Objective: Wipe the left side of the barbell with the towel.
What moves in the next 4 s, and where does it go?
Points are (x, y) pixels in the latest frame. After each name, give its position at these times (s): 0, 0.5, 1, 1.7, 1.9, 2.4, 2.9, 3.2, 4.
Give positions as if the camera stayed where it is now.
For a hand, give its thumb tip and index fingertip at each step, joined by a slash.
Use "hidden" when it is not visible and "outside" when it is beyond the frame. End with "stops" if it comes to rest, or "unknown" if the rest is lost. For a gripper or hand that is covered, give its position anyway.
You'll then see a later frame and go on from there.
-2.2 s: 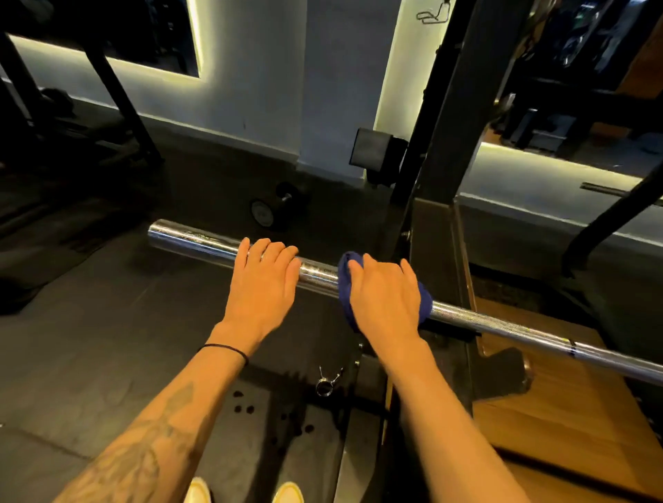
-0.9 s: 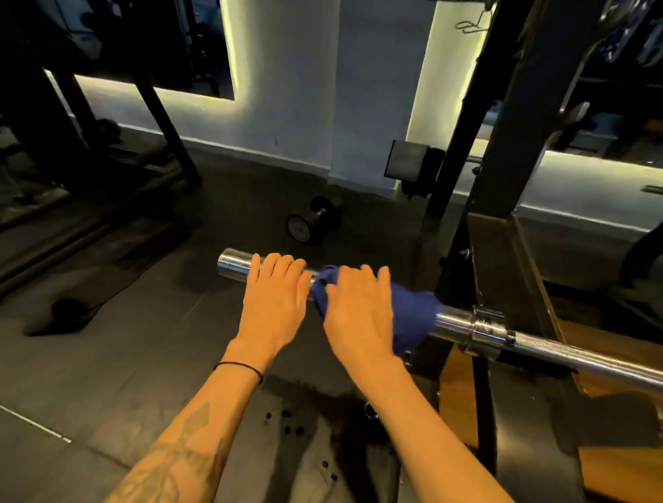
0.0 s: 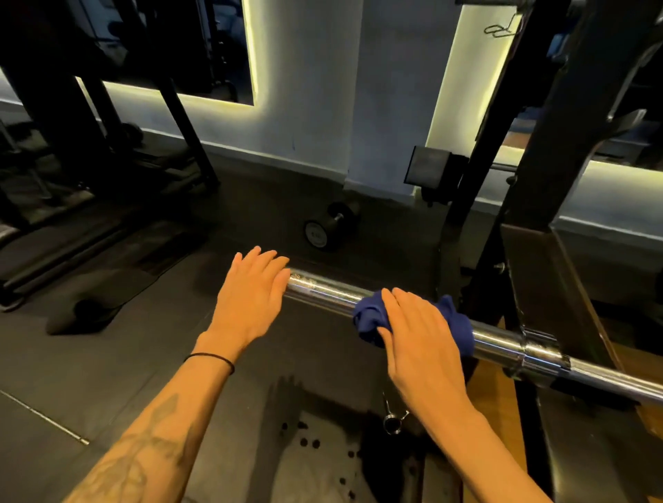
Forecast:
blue towel: (409, 322) (358, 314) (324, 292) (295, 285) (312, 290) (305, 292) (292, 280) (305, 308) (352, 313)
left hand: (284, 271)/(281, 262) (276, 276)/(279, 253) (244, 276)/(244, 253) (233, 321)/(231, 287) (233, 322)/(228, 289) (243, 321)/(234, 285) (240, 337)/(230, 299) (243, 335)/(233, 298) (292, 297)/(287, 269)
right hand: (381, 339)/(391, 303) (332, 328)/(346, 287) (269, 280)/(282, 252) (265, 278)/(275, 246) (270, 277)/(286, 255) (295, 286)/(305, 256) (255, 280)/(233, 249) (298, 294)/(284, 259) (345, 303)/(350, 261)

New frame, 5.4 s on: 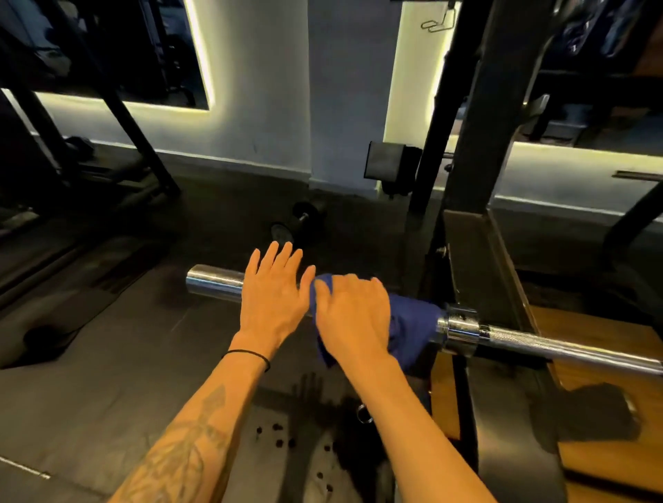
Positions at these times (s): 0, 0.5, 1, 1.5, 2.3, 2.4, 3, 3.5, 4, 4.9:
blue towel: (394, 323) (394, 323) (409, 329) (408, 331) (371, 320) (372, 317) (511, 306) (509, 341) (498, 352) (501, 355)
left hand: (309, 268)/(297, 253) (308, 269)/(298, 253) (307, 270)/(298, 259) (305, 273)/(297, 261) (303, 271)/(297, 261) (301, 269)/(297, 261) (300, 271)/(295, 263) (300, 270)/(295, 264) (298, 273)/(292, 265) (400, 296)/(388, 299)
right hand: (329, 276)/(338, 297) (324, 287)/(336, 286) (331, 296)/(346, 292) (335, 309)/(354, 283) (369, 277)/(380, 286) (378, 299)/(382, 298) (550, 285)/(535, 264) (457, 317)/(453, 307) (453, 316)/(446, 303) (439, 332)/(435, 305)

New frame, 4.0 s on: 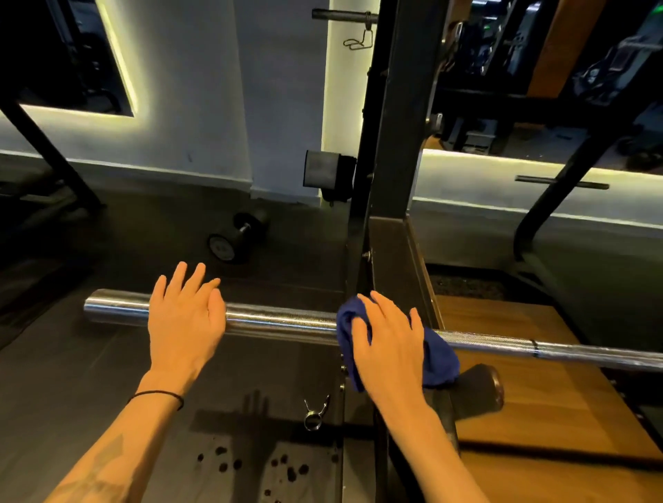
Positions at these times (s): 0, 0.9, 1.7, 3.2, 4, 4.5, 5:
blue towel: (404, 347) (406, 350) (384, 342) (384, 343) (230, 316) (192, 314) (337, 320)
left hand: (213, 291)/(211, 282) (316, 304)/(309, 307) (312, 304)/(305, 312) (314, 301)/(305, 307) (107, 294)/(93, 278) (89, 292)/(76, 282) (285, 304)/(275, 282)
right hand: (363, 318)/(360, 307) (350, 336)/(349, 310) (366, 305)/(366, 295) (335, 316)/(344, 312) (143, 310)/(145, 271) (115, 313)/(103, 273) (296, 337)/(296, 303)

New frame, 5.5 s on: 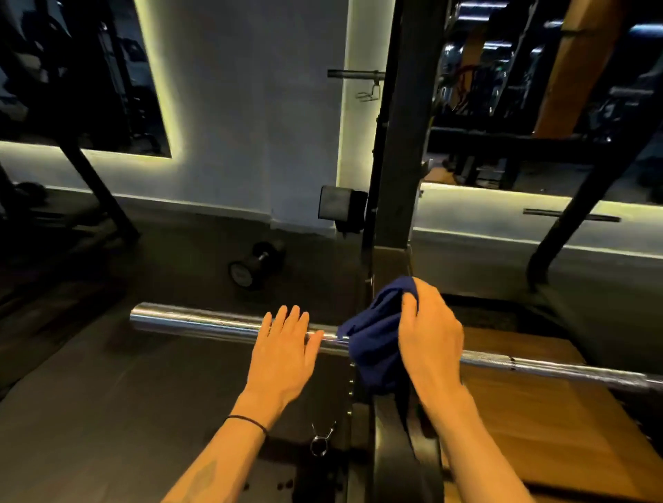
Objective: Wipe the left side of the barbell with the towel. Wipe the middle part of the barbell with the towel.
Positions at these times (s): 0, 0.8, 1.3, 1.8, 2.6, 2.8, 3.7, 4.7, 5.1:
blue towel: (379, 334) (407, 352) (413, 355) (413, 357) (445, 330) (440, 349) (448, 347) (543, 358) (527, 362)
left hand: (319, 332)/(306, 310) (330, 355)/(318, 327) (327, 354)/(316, 332) (338, 348)/(322, 340) (393, 320)/(380, 333) (390, 334)/(376, 338) (426, 373)/(427, 359) (432, 367)/(430, 350) (435, 360)/(428, 346)
right hand: (413, 293)/(409, 290) (388, 338)/(393, 335) (385, 343)/(390, 347) (389, 355)/(392, 345) (477, 286)/(476, 292) (452, 330)/(448, 332) (447, 341)/(450, 350) (536, 344)/(535, 367) (532, 349)/(532, 363)

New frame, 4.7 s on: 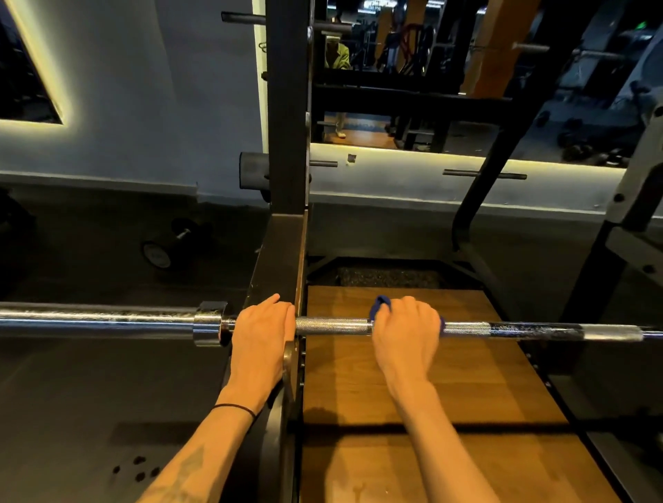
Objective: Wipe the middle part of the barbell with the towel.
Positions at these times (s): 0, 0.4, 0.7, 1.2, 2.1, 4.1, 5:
blue towel: (394, 315) (380, 320) (382, 318) (409, 322) (322, 323) (358, 315) (407, 327)
left hand: (293, 335)/(289, 319) (292, 329)/(286, 315) (297, 324)/(290, 319) (295, 327)/(287, 320) (289, 331)/(286, 320) (284, 307)/(276, 320) (386, 278)/(377, 288)
right hand: (387, 302)/(388, 324) (382, 307)/(387, 320) (370, 309)/(370, 318) (417, 310)/(416, 323) (318, 328)/(319, 313) (358, 312)/(365, 322) (410, 327)/(409, 321)

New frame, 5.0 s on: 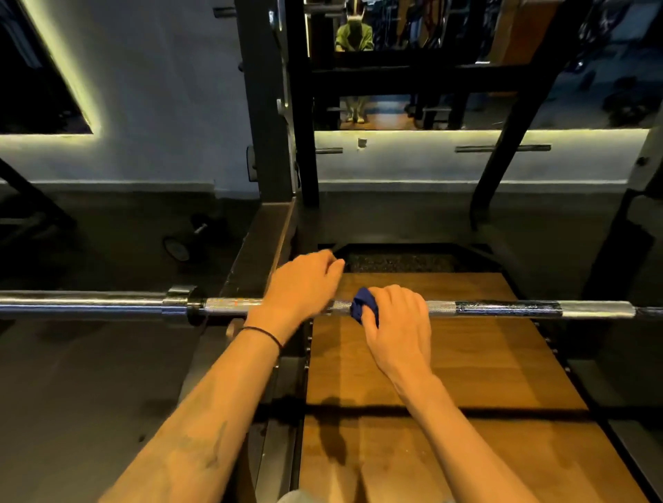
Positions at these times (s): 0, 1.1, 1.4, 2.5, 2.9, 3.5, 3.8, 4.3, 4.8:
blue towel: (367, 306) (415, 306) (405, 292) (438, 301) (377, 312) (369, 309) (423, 317) (379, 320) (375, 314)
left hand: (338, 258)/(335, 268) (343, 285)/(338, 307) (340, 289)/(333, 305) (336, 292)/(329, 301) (343, 297)/(338, 306) (345, 312)/(342, 305) (342, 331)/(339, 311) (343, 291)/(339, 299) (345, 314)/(350, 286)
right hand: (368, 305)/(370, 300) (418, 294)/(425, 302) (407, 285)/(409, 302) (446, 289)/(449, 303) (382, 310)/(380, 300) (368, 307)/(371, 306) (429, 306)/(431, 321) (382, 316)/(387, 322) (376, 301)/(385, 316)

